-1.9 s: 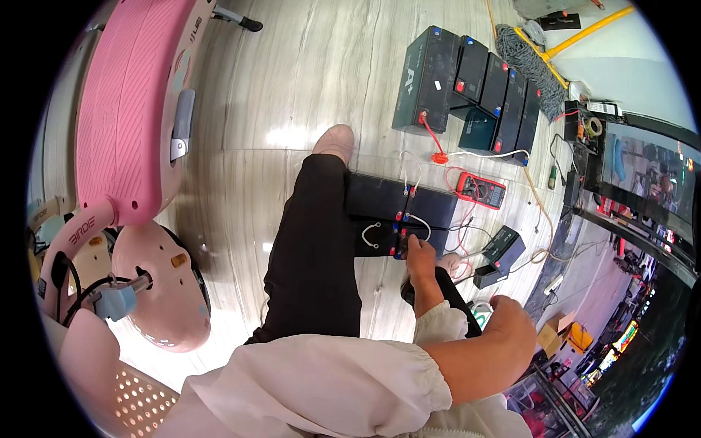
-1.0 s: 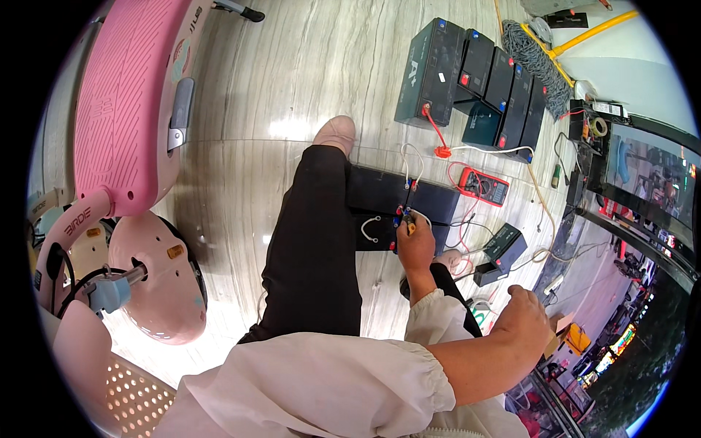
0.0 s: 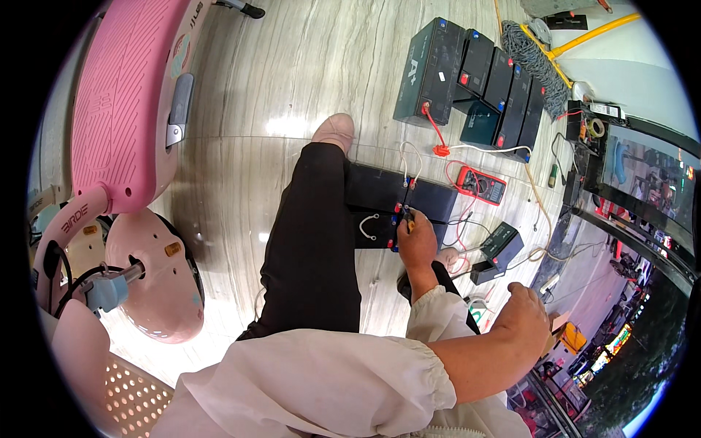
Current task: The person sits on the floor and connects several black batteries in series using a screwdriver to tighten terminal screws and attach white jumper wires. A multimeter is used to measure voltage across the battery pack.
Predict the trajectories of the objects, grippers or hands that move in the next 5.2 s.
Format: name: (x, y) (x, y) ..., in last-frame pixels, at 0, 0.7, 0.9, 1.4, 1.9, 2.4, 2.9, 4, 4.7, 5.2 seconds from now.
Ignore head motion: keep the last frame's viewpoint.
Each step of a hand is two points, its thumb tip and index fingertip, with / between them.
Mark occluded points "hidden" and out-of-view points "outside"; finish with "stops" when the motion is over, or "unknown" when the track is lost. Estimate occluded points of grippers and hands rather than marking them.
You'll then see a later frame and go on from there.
right hand: (405, 221)/(413, 211) (404, 221)/(412, 209) (404, 222)/(412, 211) (403, 217)/(412, 208) (408, 216)/(405, 219) (397, 221)/(402, 206) (396, 221)/(398, 206) (399, 215)/(397, 207) (402, 213)/(407, 208) (406, 206)/(417, 203)

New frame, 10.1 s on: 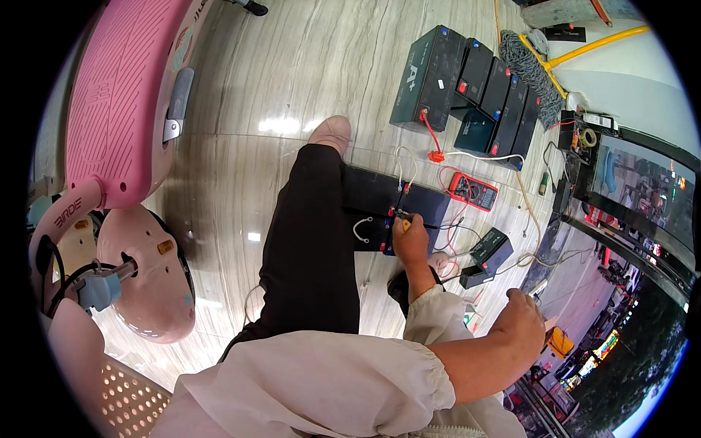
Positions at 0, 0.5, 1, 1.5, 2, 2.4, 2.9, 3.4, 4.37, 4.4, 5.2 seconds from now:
yellow and black screwdriver: (404, 220) (409, 219) (410, 221) (407, 218) (405, 217) (403, 220) (413, 224) (411, 223) (412, 222) (412, 222) (406, 203)
right hand: (393, 219)/(406, 216) (398, 215)/(408, 220) (399, 217)/(413, 221) (397, 213)/(409, 218) (396, 211)/(403, 220) (397, 215)/(404, 216) (408, 221)/(417, 219) (405, 221)/(414, 219) (406, 220)/(413, 219) (406, 219)/(413, 218) (398, 200)/(408, 199)

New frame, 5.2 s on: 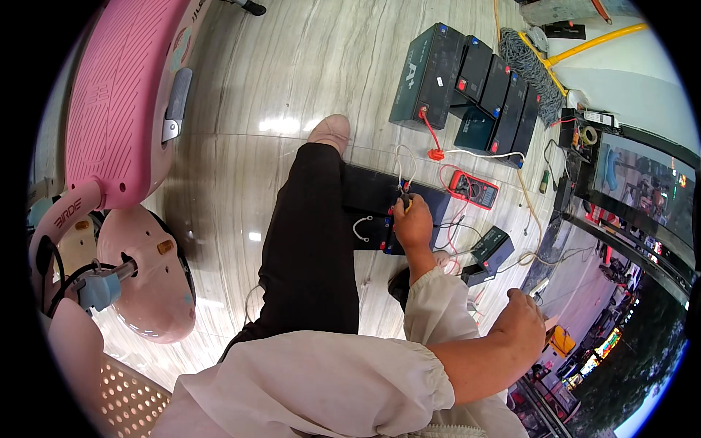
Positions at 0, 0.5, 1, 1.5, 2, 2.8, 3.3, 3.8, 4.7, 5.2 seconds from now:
right hand: (398, 198)/(409, 198) (414, 187)/(405, 200) (404, 189)/(416, 189) (408, 198)/(415, 197) (406, 198)/(415, 195) (407, 190)/(414, 196) (399, 196)/(409, 190) (401, 192)/(412, 188) (405, 192)/(419, 185) (405, 197)/(419, 191)

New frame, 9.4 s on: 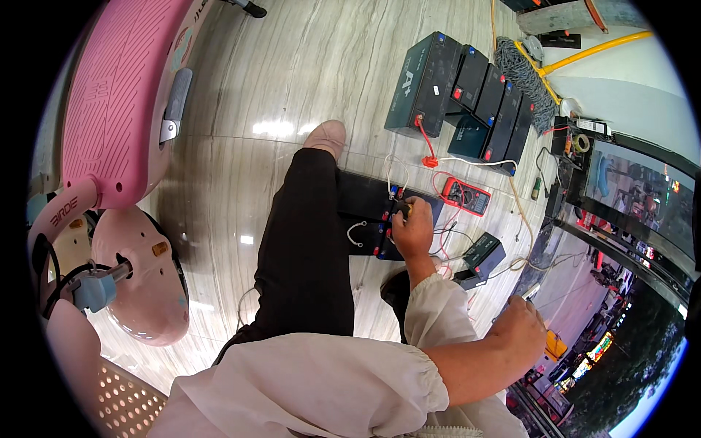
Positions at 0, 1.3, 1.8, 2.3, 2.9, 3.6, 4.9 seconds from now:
yellow and black screwdriver: (403, 208) (388, 194) (420, 211) (415, 209) (413, 206) (418, 205) (409, 205)
right hand: (401, 211)/(411, 200) (383, 197)/(393, 189) (413, 208)/(422, 207) (408, 206)/(418, 204) (404, 205)/(415, 203) (404, 198)/(411, 207) (407, 204)/(417, 195)

